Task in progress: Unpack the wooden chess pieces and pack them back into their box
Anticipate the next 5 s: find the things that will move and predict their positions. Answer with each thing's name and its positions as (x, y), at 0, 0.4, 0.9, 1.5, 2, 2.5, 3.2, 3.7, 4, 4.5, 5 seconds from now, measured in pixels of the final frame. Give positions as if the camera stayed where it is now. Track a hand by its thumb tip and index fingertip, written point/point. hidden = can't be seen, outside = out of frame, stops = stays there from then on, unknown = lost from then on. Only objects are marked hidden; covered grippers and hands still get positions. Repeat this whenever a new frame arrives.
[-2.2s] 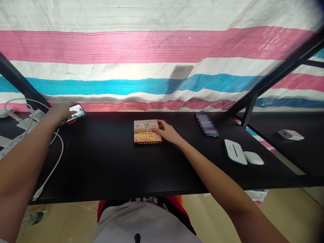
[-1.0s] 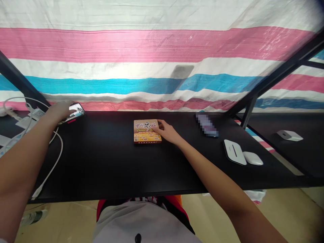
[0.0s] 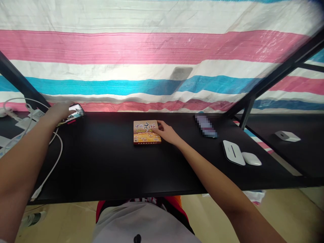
orange printed chess box lid: (147, 132) (147, 132) (147, 132) (147, 132) (147, 132) (145, 131) (143, 131) (144, 133) (143, 133) (143, 131) (157, 119)
left hand: (76, 110)/(73, 103) (76, 109)/(75, 103) (76, 110)/(73, 103) (89, 104)/(83, 102) (138, 134)/(133, 138) (136, 133)/(133, 129) (135, 132)/(135, 127) (135, 134)/(135, 131) (134, 135)/(135, 133) (134, 132)/(134, 130) (132, 130)/(133, 130)
right hand: (153, 129)/(155, 122) (153, 129)/(155, 122) (153, 129)/(155, 122) (153, 129)/(155, 122) (152, 130)/(155, 123) (150, 129)/(154, 121) (150, 129)/(150, 125) (149, 131)/(151, 127) (149, 130)/(150, 127) (151, 129)/(150, 126) (166, 115)/(165, 116)

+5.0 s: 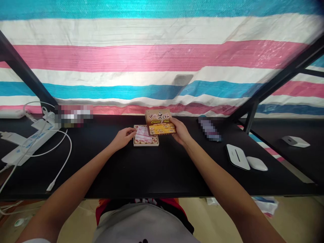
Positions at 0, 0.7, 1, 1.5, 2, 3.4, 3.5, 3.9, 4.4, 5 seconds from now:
orange printed chess box lid: (160, 122) (164, 116) (166, 122) (169, 123) stops
folded red and white chessboard sheet: (144, 134) (144, 134) (146, 133) (144, 136) (145, 135) (162, 121) (161, 121) (160, 129) (164, 121) (145, 124)
left hand: (136, 132)/(137, 132) (139, 137)/(140, 135) (144, 146)/(146, 142) (144, 145)/(144, 144) (142, 138)/(144, 139) (135, 133)/(137, 128) (135, 134)/(136, 128) (133, 135)/(134, 126) (133, 136)/(136, 128) (137, 141)/(139, 130)
right hand: (169, 118)/(168, 119) (171, 124)/(171, 121) (167, 132)/(164, 130) (165, 131)/(165, 131) (163, 128)/(161, 128) (168, 124)/(167, 122) (167, 124)/(167, 123) (166, 129)/(164, 129) (168, 124)/(166, 123) (161, 131)/(155, 127)

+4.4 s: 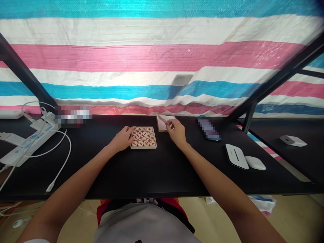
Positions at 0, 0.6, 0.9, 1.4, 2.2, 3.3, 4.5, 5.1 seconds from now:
folded red and white chessboard sheet: (163, 121) (145, 124) stops
left hand: (133, 136)/(135, 128) (136, 141)/(138, 130) (136, 141)/(136, 128) (137, 136)/(138, 131) (137, 132)/(139, 129) (132, 130)/(131, 128) (139, 137)/(140, 134) (139, 138)/(140, 135)
right hand: (167, 124)/(166, 123) (160, 131)/(154, 127) (161, 131)/(156, 131) (160, 131)/(155, 130) stops

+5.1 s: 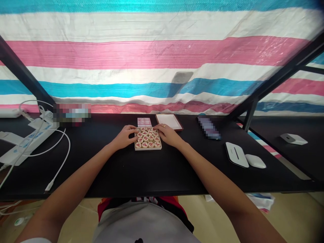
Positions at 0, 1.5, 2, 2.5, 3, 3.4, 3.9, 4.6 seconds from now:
round wooden chess piece: (137, 130) (131, 132) (131, 131) (131, 129) (132, 126) stops
round wooden chess piece: hidden hidden hidden hidden hidden hidden (139, 139) (128, 132)
left hand: (138, 137)/(139, 134) (131, 134)/(127, 135) (131, 134)/(127, 138) (131, 136)/(133, 133) (131, 135)/(133, 131) (135, 138)/(137, 135) (141, 143)/(140, 139) (130, 132)/(127, 133)

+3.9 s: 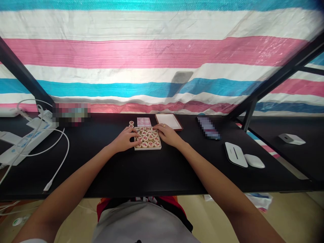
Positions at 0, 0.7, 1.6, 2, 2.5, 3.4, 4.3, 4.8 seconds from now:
round wooden chess piece: (139, 138) (128, 132) (127, 126) stops
round wooden chess piece: hidden hidden hidden hidden hidden hidden (138, 133) (127, 131)
left hand: (141, 142)/(140, 139) (130, 132)/(126, 133) (128, 130)/(126, 132) (128, 130)/(126, 133) (140, 140)/(140, 138) (142, 141)/(142, 141) (140, 135)/(140, 134) (129, 132)/(126, 133)

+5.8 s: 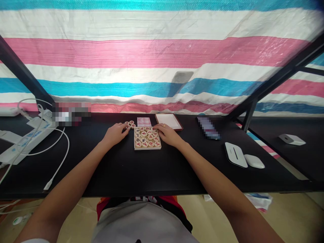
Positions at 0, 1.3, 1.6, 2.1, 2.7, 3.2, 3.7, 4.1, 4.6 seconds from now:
round wooden chess piece: hidden hidden hidden (137, 142) (130, 134) (127, 129) hidden hidden hidden
left hand: (129, 129)/(128, 128) (128, 127)/(126, 123) (136, 136)/(135, 133) (139, 145)/(138, 142) (130, 137)/(131, 134) (129, 132)/(126, 131) (141, 140)/(146, 135) (141, 139)/(142, 139) (143, 139)/(142, 138)

